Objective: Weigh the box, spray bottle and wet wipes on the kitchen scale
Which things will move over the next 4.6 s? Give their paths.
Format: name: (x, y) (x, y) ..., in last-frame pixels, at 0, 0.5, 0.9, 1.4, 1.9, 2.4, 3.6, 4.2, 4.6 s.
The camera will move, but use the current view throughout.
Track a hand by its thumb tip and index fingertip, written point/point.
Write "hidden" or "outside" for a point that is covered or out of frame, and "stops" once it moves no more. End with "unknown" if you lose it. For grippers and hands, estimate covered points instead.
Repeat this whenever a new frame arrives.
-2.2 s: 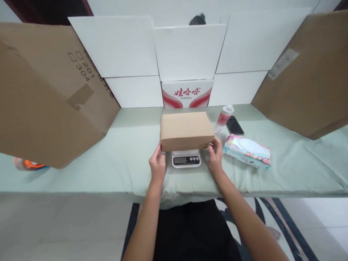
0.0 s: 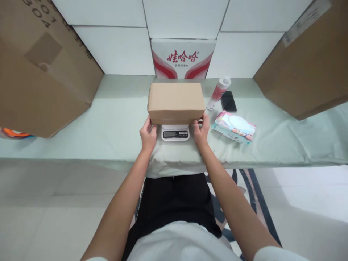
small brown cardboard box: (176, 103) (178, 103) (181, 79) (176, 85) (175, 85) (175, 81) stops
white bottle with pink label: (218, 94) (218, 94) (218, 94) (218, 94) (218, 94) (218, 94) (182, 100) (178, 102) (197, 93)
left hand: (157, 124)/(152, 114) (158, 125)/(153, 112) (158, 105)/(156, 94) (159, 103)/(158, 94) (159, 101)/(160, 101) (162, 105)/(165, 98) (162, 105)/(166, 105) stops
right hand: (195, 121)/(199, 109) (195, 121)/(201, 108) (199, 100)/(204, 87) (192, 98)/(195, 89) (191, 97)/(195, 88) (189, 98)/(192, 88) (175, 111)/(179, 103) (179, 109)/(179, 100) (188, 101)/(192, 97)

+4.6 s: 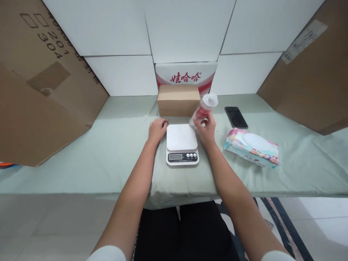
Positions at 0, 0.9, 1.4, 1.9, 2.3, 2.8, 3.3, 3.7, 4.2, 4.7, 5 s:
white bottle with pink label: (203, 111) (218, 108) (218, 108) (218, 108) (218, 108) (218, 108) (218, 108) (218, 108) (218, 108) (202, 113) (185, 121)
colorful wet wipes pack: (252, 148) (252, 148) (256, 148) (193, 123) (182, 129) (181, 129) (216, 140) (268, 144) (262, 144) stops
left hand: (166, 123)/(170, 123) (164, 119)/(168, 117) (242, 156)/(241, 124) (189, 138)/(179, 110) (176, 141)/(166, 117) (172, 143)/(162, 114) (210, 157)/(202, 123) (258, 148)/(255, 126) (236, 224)/(238, 233) (232, 205)/(234, 207) (229, 227)/(225, 227)
right hand: (194, 119)/(199, 115) (225, 129)/(254, 114) (256, 158)/(273, 138) (203, 137)/(211, 110) (190, 137)/(195, 113) (196, 136)/(198, 114) (222, 155)/(229, 126) (266, 157)/(277, 138) (214, 120)/(225, 110) (189, 127)/(195, 123) (180, 137)/(184, 130)

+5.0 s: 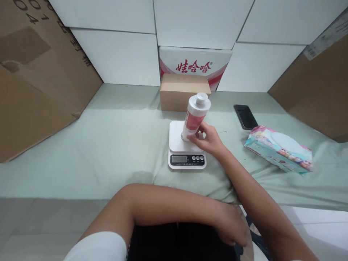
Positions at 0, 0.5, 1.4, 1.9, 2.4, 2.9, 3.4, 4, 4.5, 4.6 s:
white bottle with pink label: (195, 117) (210, 109) (233, 104) stops
colorful wet wipes pack: (279, 150) (279, 150) (279, 150) (283, 146) (190, 128) (190, 129) (190, 129) (191, 128) (284, 157) (287, 151)
left hand: (234, 240)/(231, 240) (231, 242)/(226, 240) (291, 183)/(281, 152) (288, 156)/(266, 127) (166, 131)/(168, 112) (163, 128)/(165, 111) (162, 130)/(165, 108) (185, 144)/(174, 110) (281, 166)/(265, 133) (286, 160)/(273, 132)
right hand: (187, 137)/(190, 129) (199, 124)/(204, 121) (294, 161)/(334, 149) (274, 157)/(294, 140) (198, 144)/(205, 114) (208, 141)/(210, 111) (203, 146)/(207, 113) (204, 143)/(206, 117) unknown

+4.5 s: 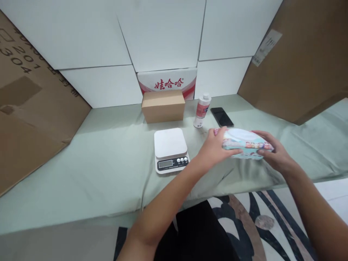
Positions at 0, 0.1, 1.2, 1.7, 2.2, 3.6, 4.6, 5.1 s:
small brown cardboard box: (164, 107) (164, 107) (163, 106) (161, 98) (157, 86) (162, 100) (163, 103) (163, 103)
colorful wet wipes pack: (245, 144) (251, 139) (242, 136) stops
left hand: (244, 151)/(230, 128) (249, 146)/(237, 125) (249, 226)/(239, 217) unknown

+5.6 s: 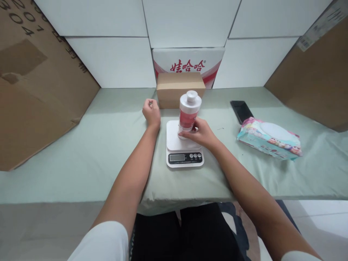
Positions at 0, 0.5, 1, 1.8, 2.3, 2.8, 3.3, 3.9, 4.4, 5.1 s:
white bottle with pink label: (188, 115) (188, 115) (212, 97) (230, 97) stops
colorful wet wipes pack: (270, 138) (270, 138) (270, 138) (270, 138) (274, 140) (233, 124) (183, 125) (183, 126) (183, 126) (200, 132)
left hand: (154, 101)/(156, 105) (151, 102)/(154, 105) (152, 100)/(155, 104) (159, 93)/(162, 99) (262, 124)/(255, 121) (223, 142)/(215, 103) (176, 140)/(168, 114) (172, 142)/(163, 110) (170, 141)/(162, 110) (191, 150)/(185, 113)
right hand: (177, 137)/(183, 126) (211, 111)/(207, 110) (199, 116)/(202, 109) (246, 108)/(270, 91) (273, 146)/(294, 127) (234, 141)/(251, 111) (191, 139)/(195, 111) (205, 131)/(204, 106) (199, 139)/(199, 109) (214, 150)/(227, 112)

